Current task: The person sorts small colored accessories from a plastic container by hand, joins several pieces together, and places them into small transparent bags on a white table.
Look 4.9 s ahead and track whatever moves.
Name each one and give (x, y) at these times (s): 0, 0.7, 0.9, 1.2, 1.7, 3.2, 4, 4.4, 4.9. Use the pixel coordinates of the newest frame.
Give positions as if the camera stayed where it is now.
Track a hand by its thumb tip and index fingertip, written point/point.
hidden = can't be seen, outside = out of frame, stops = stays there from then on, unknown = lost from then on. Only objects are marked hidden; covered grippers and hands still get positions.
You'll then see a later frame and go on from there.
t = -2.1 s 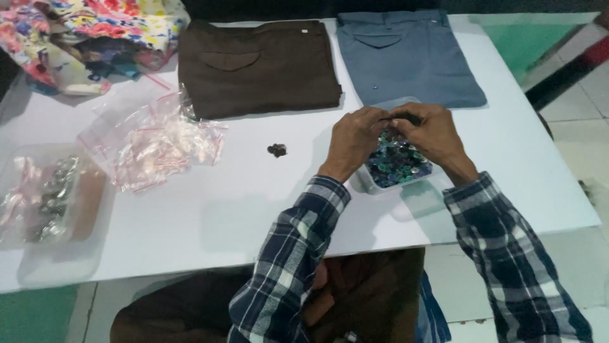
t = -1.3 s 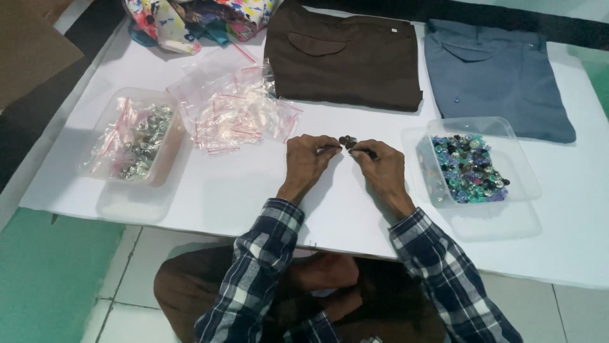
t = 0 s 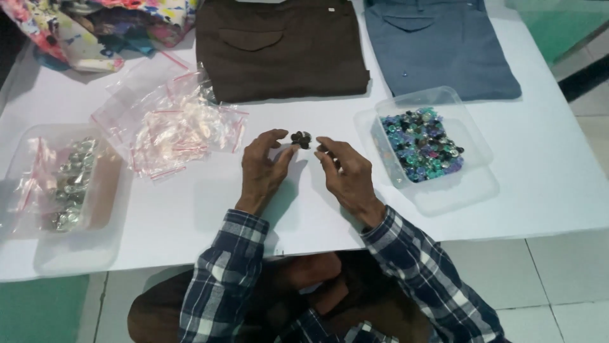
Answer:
small dark button: hidden hidden hidden hidden hidden (436, 117) (307, 155) stops
left hand: (293, 148)/(286, 134) (412, 136)/(423, 114) (397, 122)/(414, 114) (396, 128)/(413, 120) (409, 126)/(423, 114) (426, 124)/(434, 117) (298, 161)/(302, 153) (297, 157)/(297, 143) (295, 156)/(295, 146)
right hand: (319, 153)/(317, 139) (412, 146)/(415, 148) (429, 123)/(420, 120) (438, 142)/(432, 136) (441, 125)/(436, 129) (442, 125)/(438, 110) (316, 153)/(313, 148) (316, 151)/(312, 140) (315, 151)/(313, 140)

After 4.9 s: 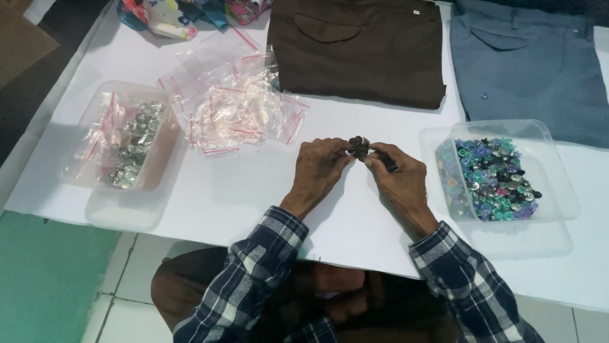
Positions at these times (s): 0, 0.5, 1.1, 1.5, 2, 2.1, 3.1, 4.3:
small clear zip bag: hidden hidden hidden hidden hidden hidden (258, 127) (351, 147)
left hand: (348, 159)/(350, 149) (343, 159)/(347, 149) (260, 125)/(241, 102) (246, 123)/(247, 116) (222, 122)/(219, 108) (231, 119)/(214, 97) (262, 125)/(248, 106) (346, 154)/(350, 154)
right hand: (370, 159)/(370, 147) (369, 157)/(372, 147) (279, 161)/(273, 144) (260, 133)/(264, 120) (271, 119)/(265, 112) (274, 118)/(267, 111) (293, 133)/(312, 119) (355, 149)/(349, 140)

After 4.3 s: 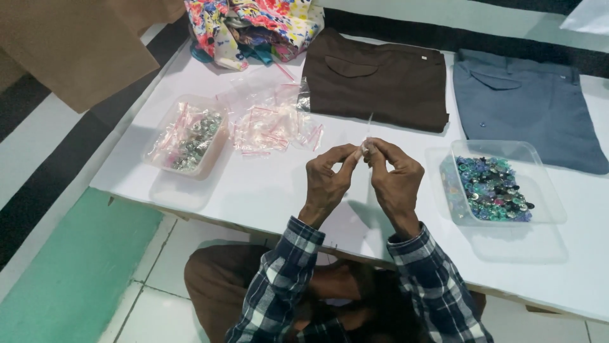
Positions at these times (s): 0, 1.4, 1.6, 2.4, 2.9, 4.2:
small clear zip bag: (366, 145) (395, 161) (394, 157) (389, 174) (375, 170) (353, 163)
left hand: (362, 150)/(365, 150) (386, 173)/(396, 165) (374, 176)/(389, 171) (362, 185)/(378, 182) (363, 167)/(375, 161) (343, 159)/(347, 157)
right hand: (369, 146)/(365, 139) (407, 170)/(397, 164) (410, 170)/(399, 167) (400, 184)/(391, 182) (389, 174)/(375, 165) (381, 176)/(374, 170)

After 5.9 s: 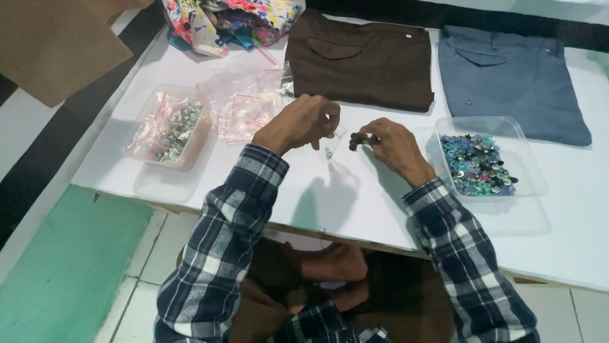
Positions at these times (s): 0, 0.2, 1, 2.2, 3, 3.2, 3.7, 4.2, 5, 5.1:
small clear zip bag: (332, 145) (333, 147) (334, 145) (349, 144) (337, 144) (344, 145) (344, 146) (326, 140) (338, 146) (337, 145)
small dark button: hidden (362, 144) (364, 126) (355, 121) hidden hidden hidden hidden hidden hidden
small dark button: hidden hidden hidden hidden (365, 129) (353, 123) hidden hidden hidden hidden
small dark button: hidden hidden hidden hidden (356, 136) (356, 136) (356, 136) (355, 145) (346, 120) (346, 118)
left hand: (330, 133)/(333, 134) (330, 137)/(333, 135) (331, 134)/(336, 134) (346, 134)/(351, 133) (329, 134)/(335, 135) (336, 136)/(341, 137) (335, 135)/(341, 135) (319, 132)/(325, 130) (335, 135)/(338, 134) (334, 134)/(338, 133)
right hand: (371, 139)/(361, 132) (363, 142)/(357, 137) (368, 131)/(366, 125) (359, 127)/(350, 118) (370, 134)/(366, 124) (360, 126)/(353, 116) (359, 122)/(353, 109) (359, 150)/(348, 143) (348, 125)/(343, 114) (349, 124)/(342, 113)

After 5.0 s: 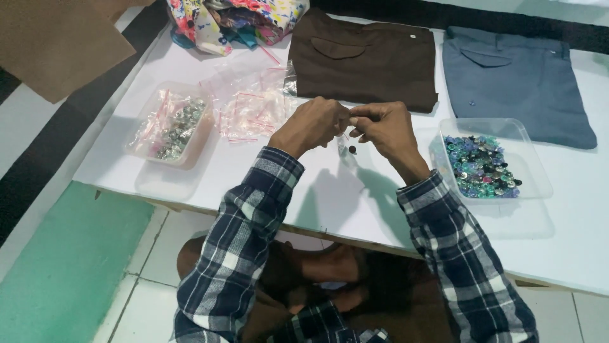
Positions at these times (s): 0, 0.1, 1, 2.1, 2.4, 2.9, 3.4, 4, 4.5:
small clear zip bag: (343, 144) (341, 143) (338, 146) (350, 132) (343, 131) (343, 138) (343, 139) (335, 136) (320, 136)
small dark button: (352, 150) (352, 150) (355, 122) hidden hidden hidden hidden hidden hidden
left hand: (340, 133)/(343, 132) (339, 132)/(342, 132) (332, 132)/(337, 133) (344, 122)/(341, 95) (343, 119)/(345, 109) (344, 121)/(344, 116) (345, 123)/(346, 119) (338, 119)/(338, 116) (314, 118)/(316, 115)
right hand: (353, 123)/(348, 112) (354, 122)/(347, 111) (359, 125)/(356, 115) (347, 122)/(351, 119) (344, 121)/(345, 117) (344, 118)/(345, 116) (348, 118)/(347, 118) (333, 126)/(332, 116) (331, 144)/(331, 127)

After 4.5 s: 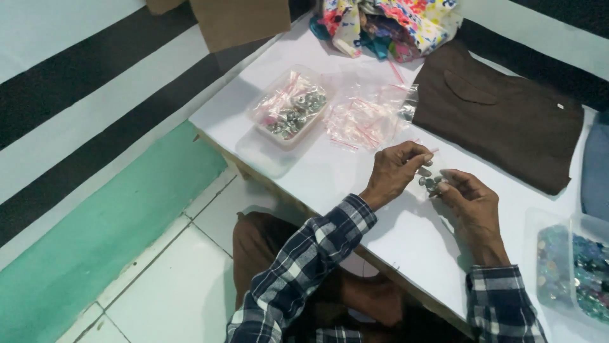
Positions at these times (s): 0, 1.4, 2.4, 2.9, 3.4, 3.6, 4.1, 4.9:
small clear zip bag: (430, 175) (292, 111) hidden hidden hidden hidden hidden hidden
left hand: (434, 156)/(436, 153) (293, 96)/(295, 77) (304, 100)/(300, 93) (443, 190)/(449, 184) outside (598, 310)/(594, 309) (577, 265)/outside (603, 275)/outside
right hand: (439, 187)/(444, 170) (285, 119)/(298, 99) (318, 136)/(328, 115) (452, 196)/(455, 186) outside outside/(606, 293) outside outside

